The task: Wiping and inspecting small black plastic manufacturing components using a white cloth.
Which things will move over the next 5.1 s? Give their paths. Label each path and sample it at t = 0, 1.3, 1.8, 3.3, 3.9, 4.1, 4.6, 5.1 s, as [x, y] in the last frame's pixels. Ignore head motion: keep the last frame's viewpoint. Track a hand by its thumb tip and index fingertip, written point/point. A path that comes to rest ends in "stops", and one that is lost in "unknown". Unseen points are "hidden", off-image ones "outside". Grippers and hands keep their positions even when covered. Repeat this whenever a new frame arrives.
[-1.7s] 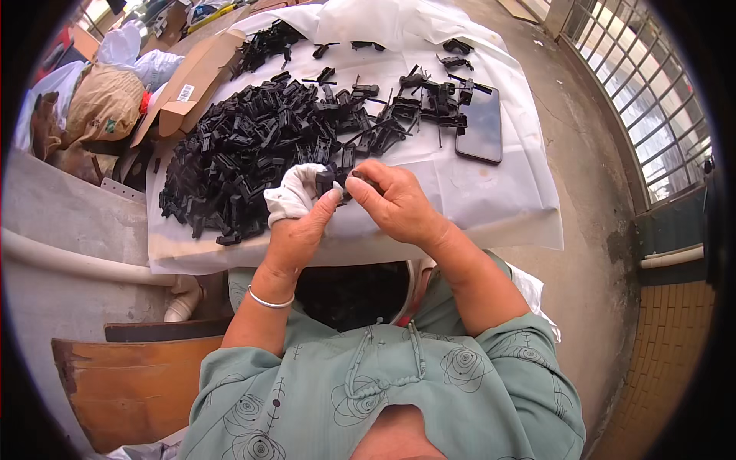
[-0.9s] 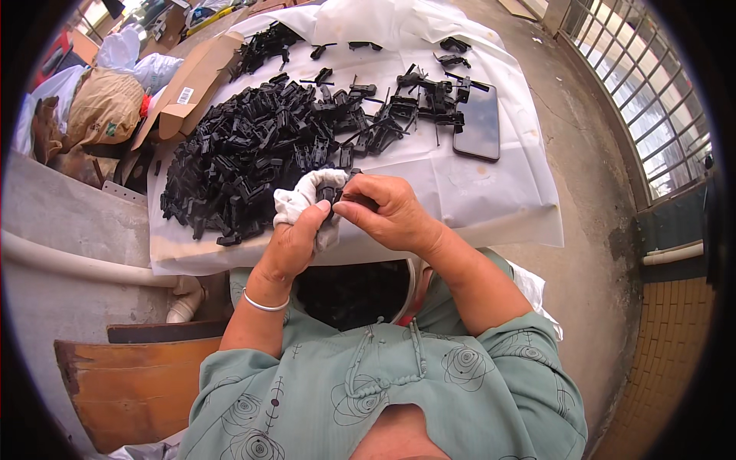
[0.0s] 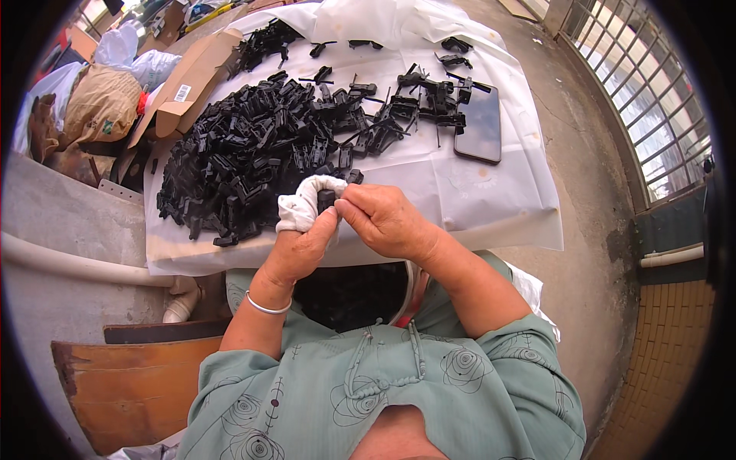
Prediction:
black plastic clip: [328, 200] [326, 227] hidden hidden hidden hidden hidden hidden
black plastic clip: [342, 159] [342, 159] [336, 157] [338, 204] stops
left hand: [333, 210]/[338, 189] [334, 238]/[342, 217] [335, 259]/[340, 248] [328, 204]/[327, 190] [327, 206]/[327, 193] [327, 207]/[327, 194] [330, 208]/[331, 194] [333, 209]/[332, 191]
right hand: [341, 206]/[349, 210] [335, 194]/[341, 185] [330, 185]/[330, 164] [340, 210]/[344, 197] stops

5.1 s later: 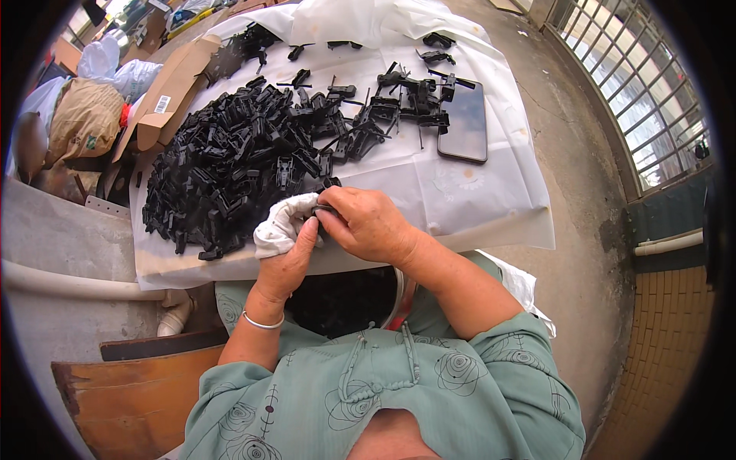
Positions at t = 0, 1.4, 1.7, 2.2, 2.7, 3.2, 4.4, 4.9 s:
black plastic clip: [321, 210] [334, 188] [329, 188] [302, 222] [290, 228] [299, 237] hidden hidden
left hand: [316, 218]/[314, 199] [335, 211]/[312, 158] [333, 211]/[315, 164] [304, 227]/[305, 194] [289, 228]/[294, 197] [291, 228]/[299, 219] [338, 300]/[341, 274] [366, 403]/[376, 387]
right hand: [323, 216]/[327, 206] [341, 168]/[340, 183] [344, 168]/[345, 175] [346, 184]/[360, 175] [335, 193]/[339, 199] [341, 190]/[352, 182] [404, 160]/[406, 157] [378, 366]/[379, 361]

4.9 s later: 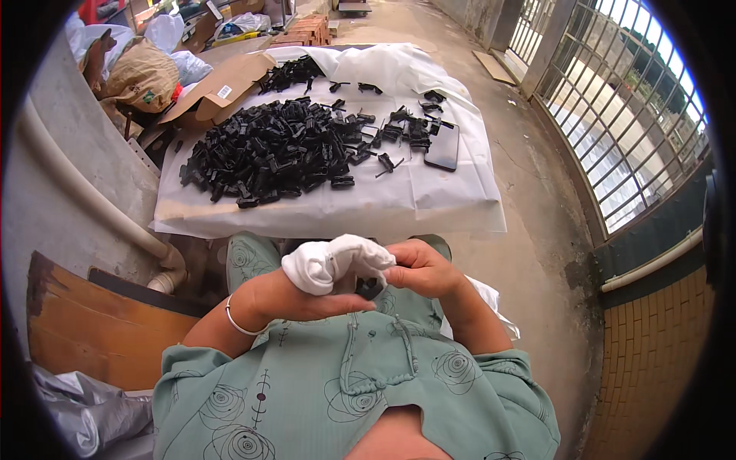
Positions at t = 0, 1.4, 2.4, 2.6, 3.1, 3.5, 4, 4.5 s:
black plastic clip: [369, 285] [358, 198] [361, 198] [359, 196] hidden hidden hidden hidden
black plastic clip with sprue: [386, 162] [386, 162] [386, 162] [386, 162] [386, 162] [380, 167] [379, 173] [378, 182]
left hand: [369, 295]/[384, 263] [361, 204]/[362, 186] [363, 205]/[373, 195] [362, 201]/[371, 190] [340, 166]/[346, 135] [372, 177]/[369, 162] [376, 184]/[382, 172] [374, 191]/[382, 176]
right hand: [380, 272]/[378, 275] [365, 196]/[368, 212] [371, 201]/[373, 205] [370, 200]/[374, 214] [387, 182]/[388, 186] [396, 193]/[398, 191] [380, 177]/[385, 183] [379, 187]/[377, 206]

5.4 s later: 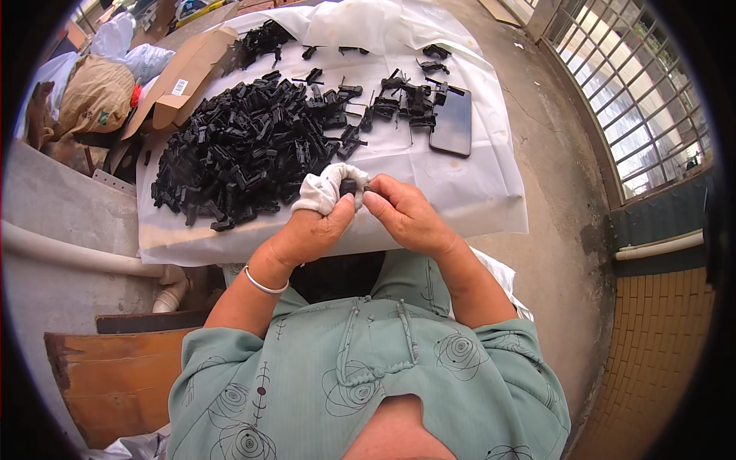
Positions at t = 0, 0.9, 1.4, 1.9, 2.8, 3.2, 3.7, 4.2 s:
black plastic clip with sprue: [347, 148] [350, 147] [359, 169] [351, 172] [353, 182] [353, 173] hidden hidden
black plastic clip with sprue: [422, 121] [422, 121] [422, 121] [422, 121] [422, 121] [422, 121] [397, 138] [365, 176]
left hand: [352, 200]/[363, 183] [302, 150]/[297, 119] [355, 179]/[363, 166] [351, 181]/[356, 162] [357, 195]/[369, 176] [353, 185]/[363, 169] [323, 158]/[328, 124] [360, 183]/[368, 168]
right hand: [364, 196]/[372, 209] [366, 152]/[369, 148] [360, 169]/[363, 180] [357, 173]/[357, 188] [362, 187]/[365, 189] [355, 181]/[363, 190] [411, 145]/[416, 136] [361, 197]/[367, 181]

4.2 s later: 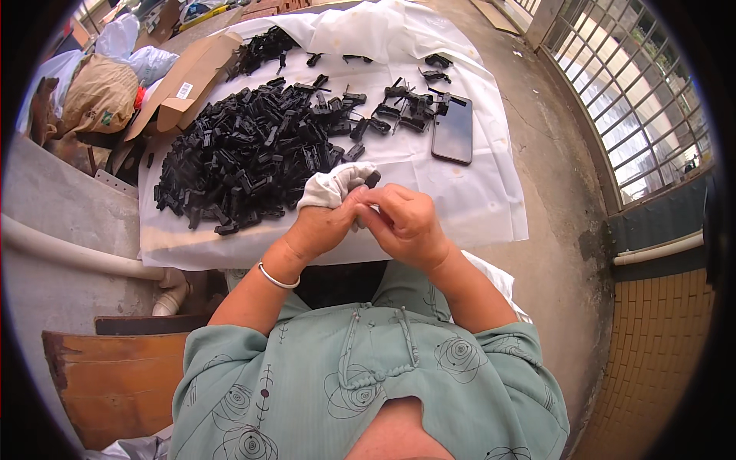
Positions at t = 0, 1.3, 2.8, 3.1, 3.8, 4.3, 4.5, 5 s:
black plastic clip with sprue: [370, 181] [337, 176] hidden hidden hidden hidden hidden hidden
black plastic clip with sprue: hidden [358, 130] [350, 133] [335, 163] [344, 177] [324, 158] [323, 165] [337, 178]
left hand: [364, 189]/[372, 174] [347, 185]/[346, 160] [318, 156]/[329, 154] [337, 155]/[341, 146] [348, 187]/[348, 165] [328, 167]/[330, 151] [328, 172]/[333, 154] [344, 190]/[351, 174]
right hand: [365, 201]/[371, 186] [367, 202]/[367, 199] [370, 161]/[369, 158] [344, 196]/[355, 176] [351, 176]/[354, 192] [355, 188]/[356, 190] [358, 187]/[361, 183] [348, 182]/[355, 193]

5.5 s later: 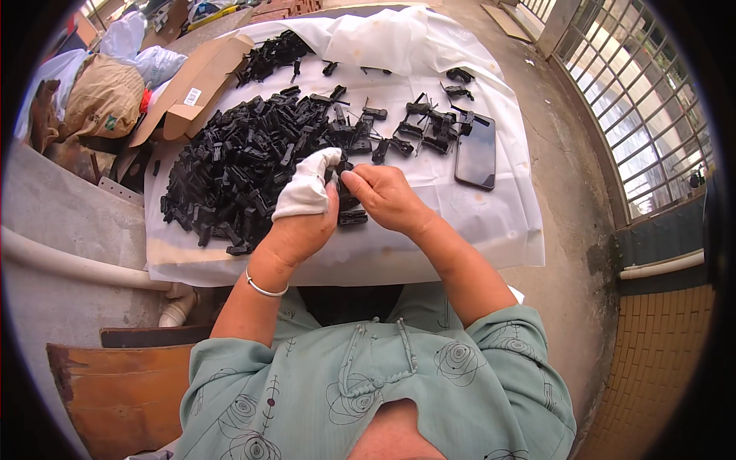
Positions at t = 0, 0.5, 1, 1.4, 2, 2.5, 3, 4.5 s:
black plastic clip with sprue: hidden [357, 135] [370, 203] [365, 202] [338, 179] [353, 199] hidden hidden
black plastic clip with sprue: hidden hidden [380, 149] [380, 149] [380, 149] [380, 149] [380, 149] [355, 187]
left hand: [334, 182]/[332, 149] [328, 179]/[324, 157] [363, 203]/[365, 184] [367, 214]/[368, 189] [342, 185]/[343, 166] [359, 211]/[368, 194] [321, 180]/[321, 146] [348, 189]/[349, 176]
right hand: [348, 171]/[360, 182] [368, 144]/[375, 150] [370, 199]/[384, 205] [372, 202]/[380, 214] [375, 211]/[374, 205] [368, 205]/[376, 212] [364, 174]/[375, 179] [353, 221]/[368, 211]

